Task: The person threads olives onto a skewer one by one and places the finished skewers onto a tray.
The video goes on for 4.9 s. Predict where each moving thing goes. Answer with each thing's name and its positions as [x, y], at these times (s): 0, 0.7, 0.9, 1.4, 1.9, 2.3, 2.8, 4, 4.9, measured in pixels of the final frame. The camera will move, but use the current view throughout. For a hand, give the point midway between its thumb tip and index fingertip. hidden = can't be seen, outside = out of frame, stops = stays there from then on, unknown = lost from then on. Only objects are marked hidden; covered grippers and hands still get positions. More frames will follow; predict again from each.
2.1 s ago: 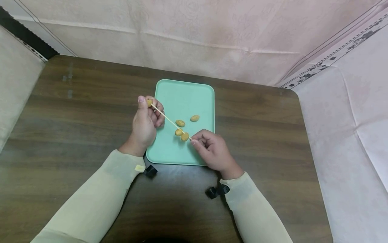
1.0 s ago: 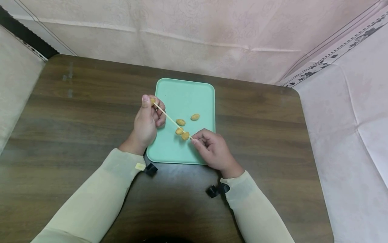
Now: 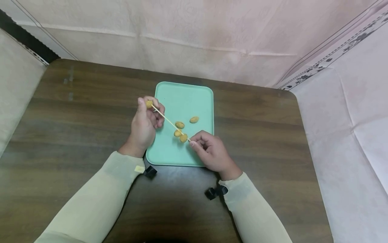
wooden skewer with olives: [176, 128] [177, 127] [177, 127] [177, 128] [179, 126] [181, 124] [182, 122] [180, 118] [191, 113]
yellow olive: [150, 104] [152, 105] [152, 105] [154, 106] [170, 114] [174, 116] [179, 119] [177, 118] [189, 112]
left hand: [147, 102] [150, 104] [150, 104] [151, 104] [166, 112] [173, 115] [179, 119] [185, 116] [181, 122]
right hand: [189, 143] [191, 143] [190, 144] [190, 144] [189, 142] [192, 140] [193, 139] [197, 131] [203, 130]

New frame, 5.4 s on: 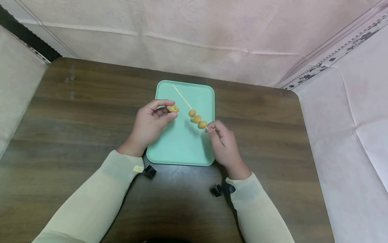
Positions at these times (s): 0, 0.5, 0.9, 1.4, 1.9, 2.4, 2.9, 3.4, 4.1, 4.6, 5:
wooden skewer with olives: [194, 115] [190, 119] [188, 120] [186, 122] [185, 122] [185, 122] [185, 122] [185, 122] [186, 120] stops
yellow olive: [192, 113] [188, 118] [187, 119] [184, 121] [183, 121] [183, 121] [183, 122] [183, 120] [184, 119] stops
yellow olive: [173, 109] [161, 99] [158, 96] [157, 97] [160, 98] [161, 100] [165, 102] [172, 105] [177, 109] stops
left hand: [174, 109] [161, 97] [156, 95] [156, 95] [159, 98] [161, 100] [164, 102] [171, 106] [176, 110] [178, 113] [179, 112]
right hand: [207, 129] [203, 134] stops

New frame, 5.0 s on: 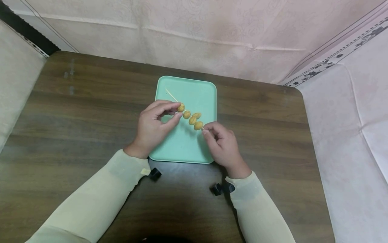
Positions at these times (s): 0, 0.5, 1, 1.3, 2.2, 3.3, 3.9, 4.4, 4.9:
wooden skewer with olives: [189, 116] [207, 101] [211, 99] [212, 99] [203, 109] [195, 116] stops
yellow olive: [187, 115] [206, 100] [211, 99] [212, 98] [203, 108] [195, 116] stops
yellow olive: [181, 107] [201, 92] [205, 91] [206, 91] [196, 101] [188, 110] stops
yellow olive: [197, 115] [197, 115] [197, 115] [196, 112] [174, 102] [162, 93] [164, 95] [166, 98] [167, 100]
left hand: [180, 109] [188, 106] [197, 116] [197, 115] [172, 102] [162, 93] [165, 95] [167, 97] [168, 100]
right hand: [202, 131] [217, 120] [222, 118] [223, 118] [216, 126] [211, 130] stops

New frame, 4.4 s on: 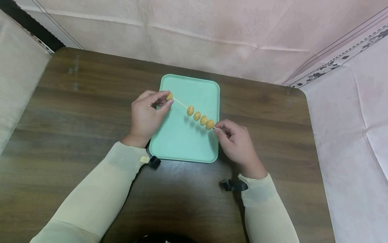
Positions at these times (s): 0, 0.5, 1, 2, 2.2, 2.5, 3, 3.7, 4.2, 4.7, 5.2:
yellow olive: [169, 97] [170, 99] [171, 100] [173, 101] [182, 104] [180, 103] [167, 93] [164, 90] [163, 91] [166, 92] [168, 94]
left hand: [170, 96] [171, 99] [172, 100] [174, 101] [180, 104] [179, 103] [165, 91] [163, 90] [162, 90] [164, 93] [167, 95]

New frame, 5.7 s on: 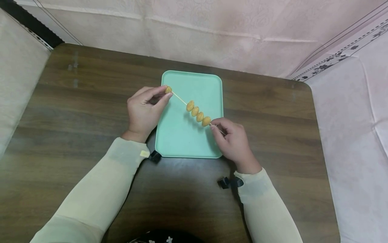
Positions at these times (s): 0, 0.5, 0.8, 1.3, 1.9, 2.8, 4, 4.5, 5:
wooden skewer with olives: [195, 111] [194, 108] [192, 111] [184, 118] [182, 119] [183, 119] [187, 115] [187, 114] [190, 112]
yellow olive: [195, 111] [194, 108] [192, 111] [184, 118] [182, 119] [183, 119] [187, 115] [187, 114] [189, 112]
yellow olive: [190, 106] [190, 103] [187, 104] [180, 112] [177, 113] [179, 113] [183, 108] [184, 107] [187, 106]
yellow olive: [169, 90] [167, 86] [163, 89] [158, 92] [156, 93] [159, 94] [176, 100] stops
left hand: [168, 91] [164, 86] [162, 84] [157, 90] [155, 92] [157, 94] [174, 101] [179, 103] [183, 108]
right hand: [210, 126] [208, 125] [206, 127] [199, 133] [198, 133] [197, 133] [199, 131] [199, 130] [201, 133]

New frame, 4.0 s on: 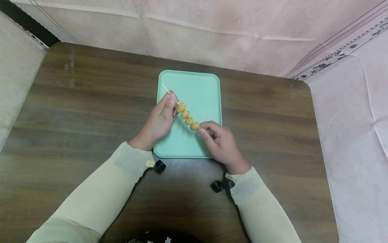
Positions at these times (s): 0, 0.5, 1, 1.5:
left hand: [172, 101] [177, 103] [181, 108] unknown

